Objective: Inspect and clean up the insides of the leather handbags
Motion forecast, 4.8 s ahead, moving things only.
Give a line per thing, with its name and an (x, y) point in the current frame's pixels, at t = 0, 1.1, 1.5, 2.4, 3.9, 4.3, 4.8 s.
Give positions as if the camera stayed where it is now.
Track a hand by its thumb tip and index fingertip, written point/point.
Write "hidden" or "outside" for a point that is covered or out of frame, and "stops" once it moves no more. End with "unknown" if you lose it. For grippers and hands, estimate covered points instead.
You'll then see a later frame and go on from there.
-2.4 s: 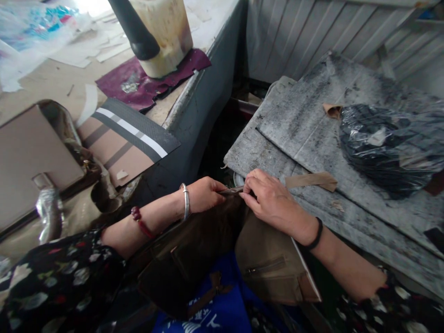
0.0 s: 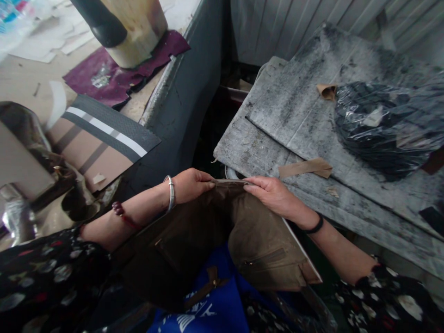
tan leather handbag with brown lining: (219, 236) (208, 235) (204, 224) (204, 229) (227, 248) (224, 248) (234, 250)
left hand: (217, 188)/(221, 191) (224, 198)/(220, 195) (218, 190)/(214, 189) (221, 190)/(218, 190) (234, 204)/(239, 206) (235, 206)/(238, 207) (234, 205)/(226, 210)
right hand: (245, 186)/(238, 184) (229, 198)/(227, 198) (225, 193)/(218, 193) (223, 201)/(219, 200) (253, 268)/(254, 276) (246, 257)/(255, 256) (235, 197)/(229, 193)

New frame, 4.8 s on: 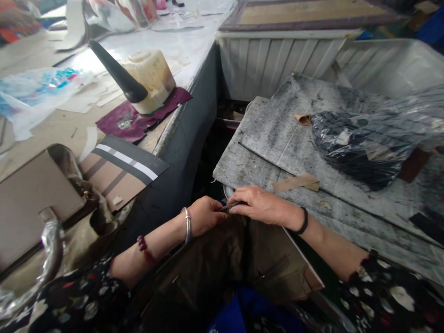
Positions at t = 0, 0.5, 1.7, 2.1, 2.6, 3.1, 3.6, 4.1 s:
tan leather handbag with brown lining: (232, 259) (229, 260) (235, 257) (234, 256) (234, 259) (233, 248) (242, 244) (241, 245)
left hand: (231, 217)/(224, 223) (235, 220)/(233, 217) (228, 209)/(228, 214) (230, 209)/(226, 214) (227, 209)/(225, 212) (227, 206)/(239, 194) (243, 205)/(247, 207) (246, 210)/(247, 214)
right hand: (231, 210)/(227, 208) (230, 212)/(230, 214) (256, 222)/(244, 219) (259, 218)/(253, 218) (259, 228)/(255, 228) (255, 216)/(250, 214) (257, 214)/(253, 215) (256, 212)/(253, 215)

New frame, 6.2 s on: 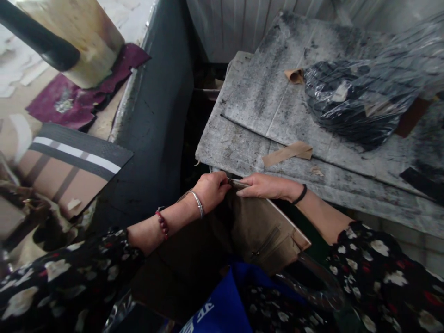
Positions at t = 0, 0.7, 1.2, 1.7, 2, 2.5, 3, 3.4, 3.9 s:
tan leather handbag with brown lining: (225, 233) (225, 233) (220, 236) (222, 230) (224, 224) (226, 221) (225, 222) (225, 221) (226, 226)
left hand: (228, 186)/(227, 188) (227, 189)/(223, 187) (203, 191)/(205, 195) (220, 186)/(221, 191) (221, 184)/(217, 192) (221, 182)/(217, 191) (222, 182)/(218, 191) (222, 184)/(220, 190) (224, 188)/(223, 191)

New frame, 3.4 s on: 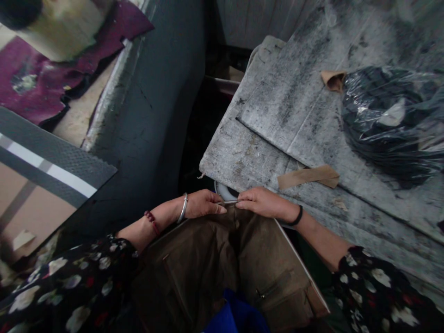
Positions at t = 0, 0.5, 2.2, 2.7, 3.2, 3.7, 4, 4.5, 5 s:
tan leather handbag with brown lining: (229, 261) (230, 270) (245, 224) (249, 262) (243, 319) (224, 328) (225, 316) (231, 309) (233, 297)
left hand: (229, 212)/(226, 216) (232, 218)/(229, 220) (190, 199)/(188, 214) (199, 225)/(192, 237) (185, 245)/(171, 257) (217, 309)/(212, 284) (225, 272)/(215, 276) (235, 289)/(222, 290) (238, 257)/(226, 268)
right hand: (236, 205)/(242, 211) (234, 209)/(245, 215) (257, 261)/(259, 268) (283, 204)/(281, 196) (334, 316)/(321, 300) (293, 291)/(289, 286) (287, 297)/(282, 285) (281, 294)/(273, 280) (281, 296)/(269, 280)

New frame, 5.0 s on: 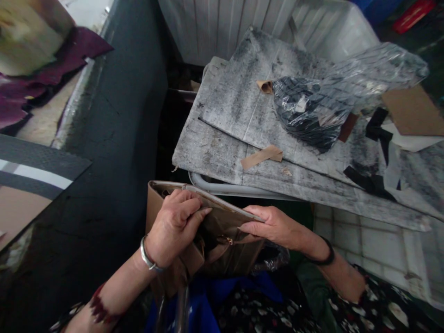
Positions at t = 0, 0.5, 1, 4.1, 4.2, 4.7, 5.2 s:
tan leather handbag with brown lining: (208, 239) (205, 241) (202, 243) (198, 245) (200, 246) (195, 252) (197, 250)
left hand: (207, 207)/(201, 220) (206, 207)/(204, 214) (196, 207)/(196, 212) (179, 194)/(181, 199) (181, 193)/(182, 198) (171, 199)/(174, 202) (171, 196)/(177, 197)
right hand: (242, 227)/(237, 226) (242, 229)/(237, 230) (239, 222)/(243, 232) (203, 205)/(207, 210) (195, 202)/(199, 207) (186, 199)/(193, 207) (185, 200)/(194, 207)

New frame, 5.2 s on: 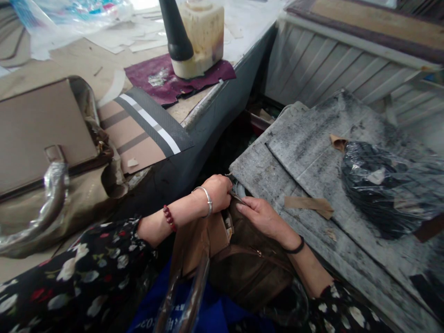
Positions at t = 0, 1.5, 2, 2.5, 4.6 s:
tan leather handbag with brown lining: (229, 254) (239, 247) (250, 206) (233, 306) (198, 255)
left hand: (226, 196)/(228, 199) (239, 225)/(238, 193) (272, 166)/(283, 144) (231, 273)/(244, 264) (189, 246)/(211, 228)
right hand: (237, 206)/(239, 215) (273, 201)/(269, 217) (300, 217)/(288, 197) (286, 307)/(287, 306) (189, 230)/(189, 225)

